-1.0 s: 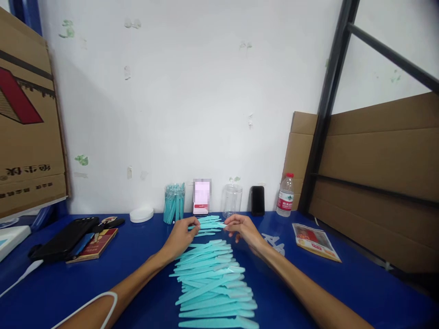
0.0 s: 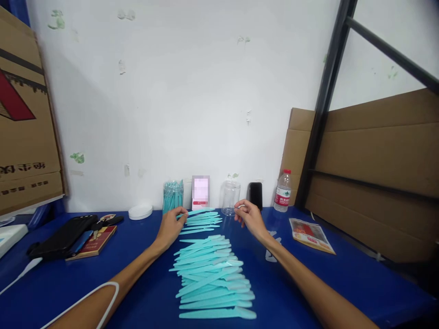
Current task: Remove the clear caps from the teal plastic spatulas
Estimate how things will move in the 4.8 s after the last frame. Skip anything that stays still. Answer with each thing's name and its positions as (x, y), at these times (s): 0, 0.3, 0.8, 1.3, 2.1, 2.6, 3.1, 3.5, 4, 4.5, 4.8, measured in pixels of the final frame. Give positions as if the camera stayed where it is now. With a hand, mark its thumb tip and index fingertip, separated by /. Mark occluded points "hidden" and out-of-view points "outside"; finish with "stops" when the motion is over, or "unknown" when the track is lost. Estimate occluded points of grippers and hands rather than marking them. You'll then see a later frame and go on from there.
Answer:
teal plastic spatula: (200, 211) (205, 228) (203, 238) (203, 238) hidden hidden hidden hidden hidden hidden hidden
pile of clear plastic caps: (272, 247) (272, 247) (272, 247) (272, 247) (272, 247) (272, 247) (272, 247) (268, 245) (273, 241) (254, 239) (258, 239)
left hand: (188, 214)/(189, 218) (194, 224)/(195, 229) (195, 232)/(197, 236) (190, 233)/(189, 234) (193, 235)/(191, 233) (191, 232)/(192, 235) stops
right hand: (235, 210)/(236, 208) (240, 209)/(239, 206) (242, 218)/(237, 210) (245, 215)/(240, 207) unknown

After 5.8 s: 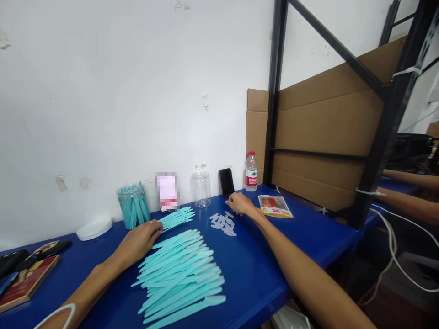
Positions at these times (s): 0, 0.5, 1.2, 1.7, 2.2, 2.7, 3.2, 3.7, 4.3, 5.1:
teal plastic spatula: hidden (173, 217) (176, 218) (178, 218) (179, 218) (180, 221) (179, 224) (179, 223) (178, 230) (174, 239)
clear plastic cap: hidden (211, 200) (197, 210) (192, 211) (192, 214) (191, 217) (188, 221) (187, 220) (190, 227) hidden
left hand: (161, 230)/(160, 236) (156, 219)/(156, 226) (160, 223)/(162, 229) (160, 223)/(162, 229) (160, 224)/(161, 231) (161, 224)/(163, 231) (160, 223)/(163, 229) (160, 222)/(163, 229) (160, 223)/(161, 229) (155, 232)/(162, 231)
right hand: (224, 203)/(231, 209) (211, 191)/(212, 205) (198, 205)/(200, 216) (197, 217)/(195, 212) (197, 215)/(197, 211) (195, 217)/(195, 212) (192, 216)/(191, 215) (190, 217)/(189, 216) (192, 224)/(195, 226) (200, 213)/(202, 218)

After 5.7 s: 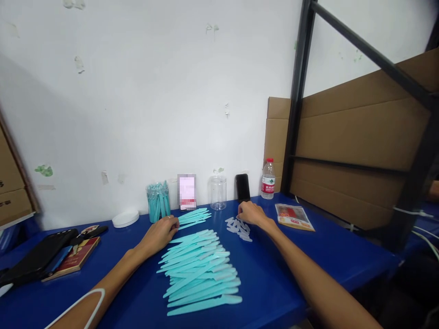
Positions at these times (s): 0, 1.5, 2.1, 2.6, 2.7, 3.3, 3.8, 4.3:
left hand: (176, 229)/(177, 231) (178, 219)/(180, 223) (181, 220)/(184, 225) (182, 216)/(186, 220) (182, 216)/(187, 220) (182, 214)/(187, 218) (185, 218)/(188, 219) (187, 219)/(188, 219)
right hand: (241, 217)/(240, 217) (218, 215)/(219, 211) (216, 215)/(213, 213) (212, 218)/(211, 215) (212, 218)/(211, 215) (212, 217)/(213, 217) (216, 213)/(218, 216) (216, 215)/(216, 217)

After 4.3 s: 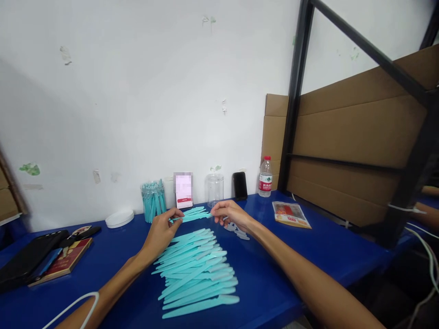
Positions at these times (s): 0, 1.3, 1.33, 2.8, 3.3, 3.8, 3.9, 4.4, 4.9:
teal plastic spatula: (193, 218) (205, 205) (205, 204) (207, 198) (209, 200) (210, 198) (209, 198) (203, 203) (202, 211)
left hand: (184, 218)/(184, 219) (191, 228)/(193, 234) (191, 228)/(193, 235) (167, 219)/(172, 222) (170, 216)/(176, 220) (170, 217)/(178, 219) (171, 217)/(179, 219) (173, 217)/(180, 228) (172, 219)/(180, 231)

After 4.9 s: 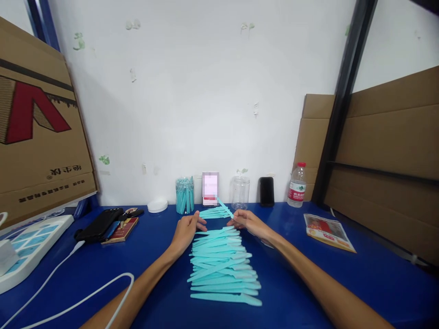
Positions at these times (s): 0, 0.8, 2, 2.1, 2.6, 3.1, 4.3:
teal plastic spatula: (226, 209) (227, 209) (216, 229) (216, 231) (214, 231) (214, 231) hidden
left hand: (200, 212)/(205, 224) (208, 217)/(210, 230) (187, 204)/(192, 215) (187, 205)/(191, 215) (192, 210)/(194, 217) (206, 219)/(210, 212) (207, 212)/(210, 214)
right hand: (231, 216)/(235, 221) (231, 216)/(234, 221) (233, 228)/(233, 230) (233, 229)/(232, 232) (242, 210)/(243, 215) (261, 209)/(261, 212) (254, 222)/(250, 222)

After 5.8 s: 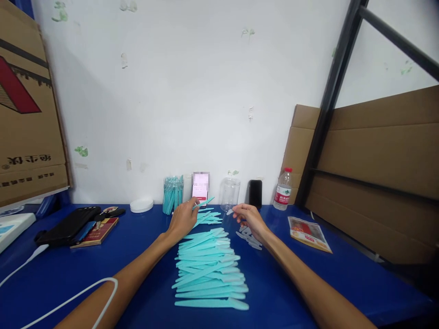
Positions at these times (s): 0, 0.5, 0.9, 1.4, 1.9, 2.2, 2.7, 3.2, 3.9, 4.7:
teal plastic spatula: (202, 204) (212, 213) (215, 215) (213, 217) (214, 215) (215, 208) (215, 213) (211, 233) hidden hidden
clear plastic cap: (230, 211) (228, 211) (227, 212) (223, 216) (223, 215) (226, 206) (226, 215) (227, 228) hidden hidden
left hand: (197, 207)/(200, 206) (206, 215)/(209, 215) (207, 217)/(211, 217) (207, 218)/(211, 219) (210, 217)/(214, 218) (209, 212)/(214, 208) (212, 216)/(216, 215) (194, 209)/(194, 213) (193, 223)/(193, 225) (201, 218)/(194, 228)
right hand: (234, 210)/(234, 211) (233, 209)/(233, 209) (231, 210)/(231, 210) (227, 213)/(227, 215) (226, 217)/(224, 217) (225, 214)/(224, 208) (227, 211)/(230, 221) (229, 227)/(233, 232) (248, 217)/(253, 219) (244, 228)/(243, 225)

